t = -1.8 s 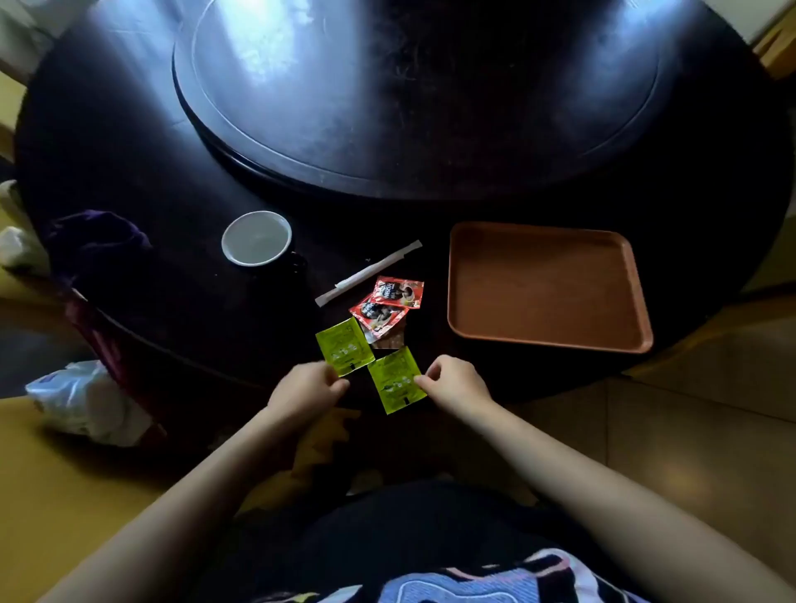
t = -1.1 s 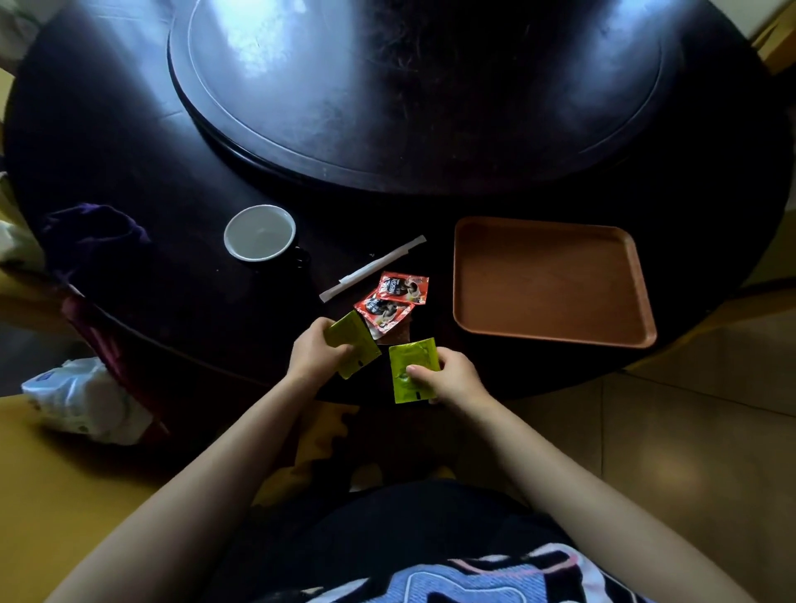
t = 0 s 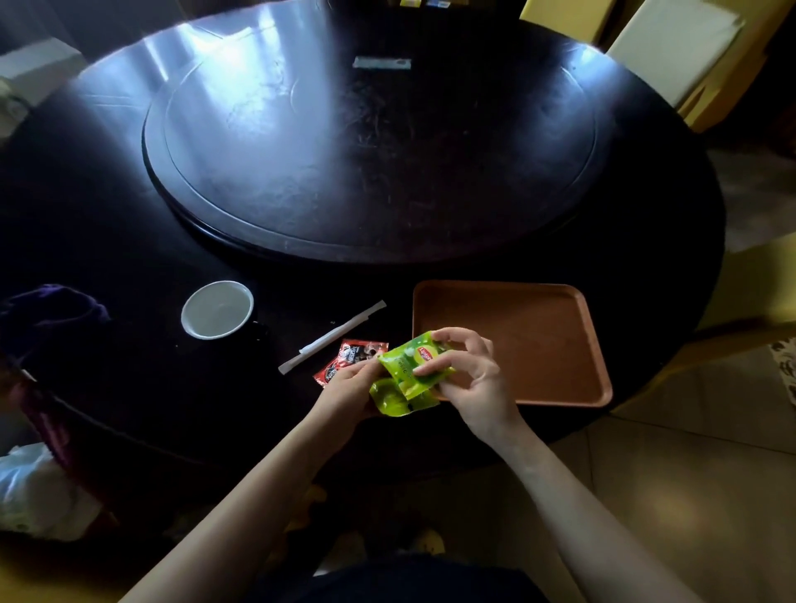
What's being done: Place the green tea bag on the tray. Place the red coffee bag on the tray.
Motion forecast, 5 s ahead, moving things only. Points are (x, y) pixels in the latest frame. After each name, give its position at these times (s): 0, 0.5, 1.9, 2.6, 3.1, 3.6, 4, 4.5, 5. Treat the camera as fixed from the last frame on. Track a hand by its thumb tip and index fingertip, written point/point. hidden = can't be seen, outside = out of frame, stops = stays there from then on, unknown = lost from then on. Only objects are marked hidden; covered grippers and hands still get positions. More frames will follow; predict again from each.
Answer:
green Lipton tea bag: (417, 364) (437, 351) (440, 307) stops
green Lipton tea bag: (400, 394) (425, 389) (432, 366) (466, 347) (486, 311) stops
left hand: (387, 357)/(406, 372) (424, 360)/(428, 365) (432, 353)/(436, 352) (463, 356)/(466, 351) (421, 377)/(413, 361) (417, 378)/(412, 363) (413, 378)/(412, 364) (354, 381)/(318, 372) (318, 377)/(316, 373)
right hand: (423, 381)/(414, 368) (453, 350)/(451, 349) (453, 362)/(432, 348) (483, 350)/(482, 351) (497, 309)/(501, 314) (495, 307)/(503, 308) (506, 305)/(513, 305) (363, 360)/(382, 337) (373, 352)/(381, 347)

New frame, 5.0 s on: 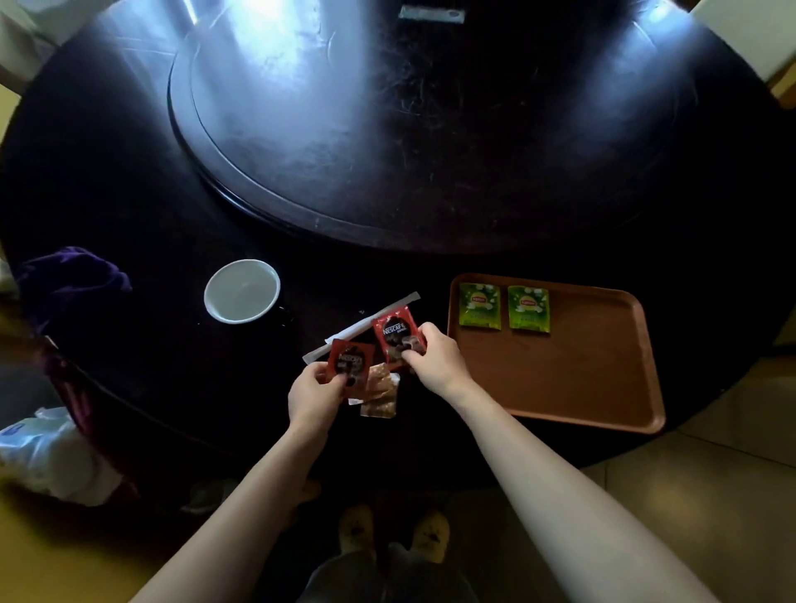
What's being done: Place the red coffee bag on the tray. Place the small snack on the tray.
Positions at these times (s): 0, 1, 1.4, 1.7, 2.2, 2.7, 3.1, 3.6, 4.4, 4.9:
red Nescafe coffee bag: (398, 336) (601, 326) (575, 318) stops
red Nescafe coffee bag: (351, 367) (480, 342) (511, 343) (526, 343) (579, 328) (640, 317) (619, 323) stops
left hand: (344, 372)/(342, 367) (477, 338)/(483, 340) (508, 341)/(510, 340) (523, 340)/(526, 339) (576, 330)/(578, 331) (513, 327)/(509, 318) (452, 337)/(438, 314) (453, 336)/(448, 318) (432, 333)/(433, 322) (360, 384)/(346, 371)
right hand: (405, 351)/(414, 346) (611, 332)/(607, 338) (588, 318)/(598, 322) (591, 317)/(606, 319) (593, 340)/(592, 338) (664, 321)/(660, 321) (645, 324)/(649, 324) (617, 341)/(625, 326) (569, 326)/(563, 314) (382, 393)/(387, 361)

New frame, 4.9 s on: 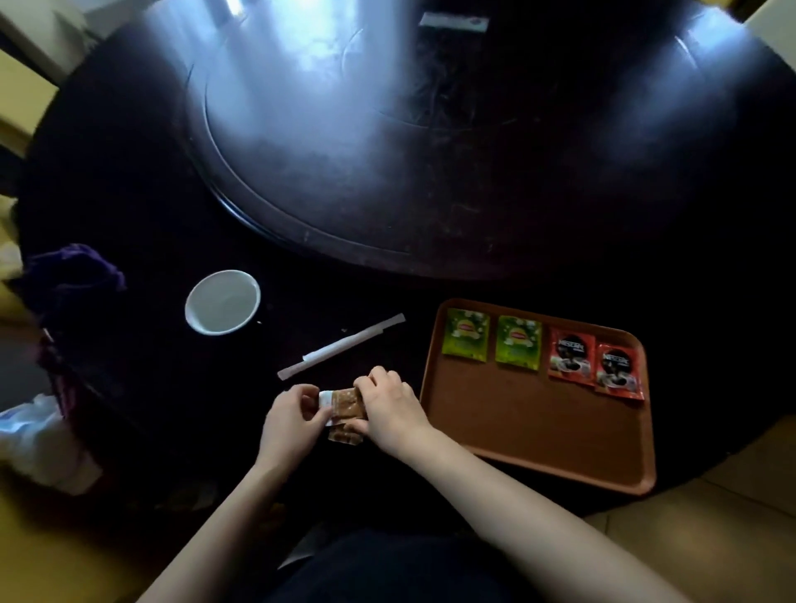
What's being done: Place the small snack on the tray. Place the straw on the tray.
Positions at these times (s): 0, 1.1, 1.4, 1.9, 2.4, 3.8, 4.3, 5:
small brown snack packet: (342, 403) (394, 370) (425, 366) (457, 398) (451, 405) stops
small brown snack packet: (346, 433) (380, 404) (400, 390) (394, 367) (421, 378) (488, 413) stops
white paper-wrapped straw: (353, 337) (353, 337) (353, 337) (353, 337) (353, 337) (387, 316) (477, 362) (568, 412)
white paper-wrapped straw: (330, 353) (330, 353) (330, 353) (330, 353) (330, 353) (381, 323) (471, 351) (466, 374)
left hand: (330, 407)/(319, 391) (388, 385)/(394, 381) (412, 377)/(416, 373) (393, 365)/(398, 357) (417, 382)/(427, 375) (371, 336)/(377, 331) (487, 355)/(487, 351) (478, 372)/(482, 367)
right hand: (350, 419)/(360, 385) (395, 383)/(398, 375) (435, 374)/(436, 371) (461, 402)/(465, 403) (431, 379)/(435, 381) (515, 390)/(513, 390) (491, 392)/(485, 393) (595, 415)/(589, 414)

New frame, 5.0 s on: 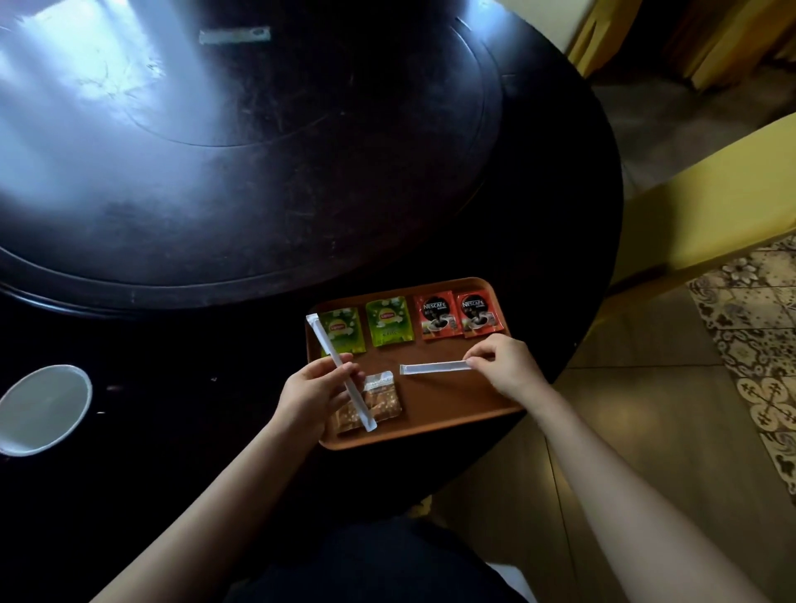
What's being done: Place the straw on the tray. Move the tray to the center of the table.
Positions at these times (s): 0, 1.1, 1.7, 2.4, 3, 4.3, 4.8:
white paper-wrapped straw: (448, 366) (458, 363) (458, 363) (458, 363) (455, 363) (254, 224) (254, 224)
white paper-wrapped straw: (341, 372) (402, 381) (413, 387) (458, 391) (258, 246) stops
brown rectangular tray: (417, 362) (417, 362) (417, 362) (417, 362) (417, 362) (395, 356) (281, 289)
left hand: (352, 365)/(354, 359) (406, 368)/(412, 366) (403, 380)/(405, 378) (317, 402)/(309, 388) (317, 403)/(309, 388) (283, 390)/(278, 381) (164, 326)/(167, 313)
right hand: (468, 358)/(464, 359) (424, 396)/(424, 389) (440, 387)/(435, 385) (464, 380)/(459, 382) (472, 369)/(467, 367) (506, 340)/(507, 324) (395, 276)/(397, 266)

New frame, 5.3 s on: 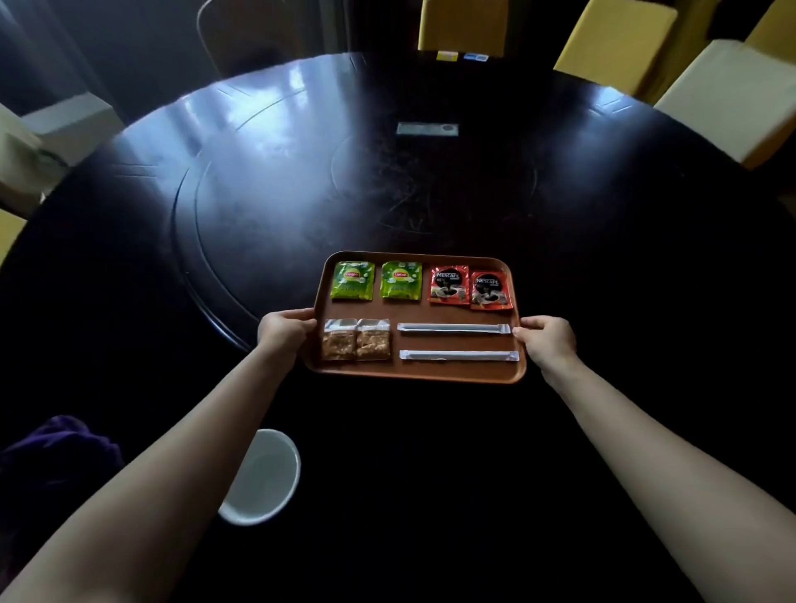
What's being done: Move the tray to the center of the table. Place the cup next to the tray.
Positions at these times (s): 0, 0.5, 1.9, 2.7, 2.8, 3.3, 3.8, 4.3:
brown rectangular tray: (417, 316) (441, 307) stops
dark cup with white interior: (260, 477) (260, 477) (260, 477) (255, 476) (255, 475) (263, 464) (294, 299) (290, 270)
left hand: (318, 327)/(318, 315) (347, 303)/(351, 295) (216, 436)/(218, 403) (215, 463)/(210, 428) (215, 463)/(210, 428) (226, 438)/(210, 410) (240, 427)/(222, 402) (242, 425)/(223, 403)
right hand: (518, 328)/(521, 321) (536, 323)/(536, 322) (309, 468)/(314, 440) (298, 491)/(296, 506) (296, 497)/(296, 504) (315, 468)/(320, 452) (343, 312)/(343, 300) (330, 276)/(332, 269)

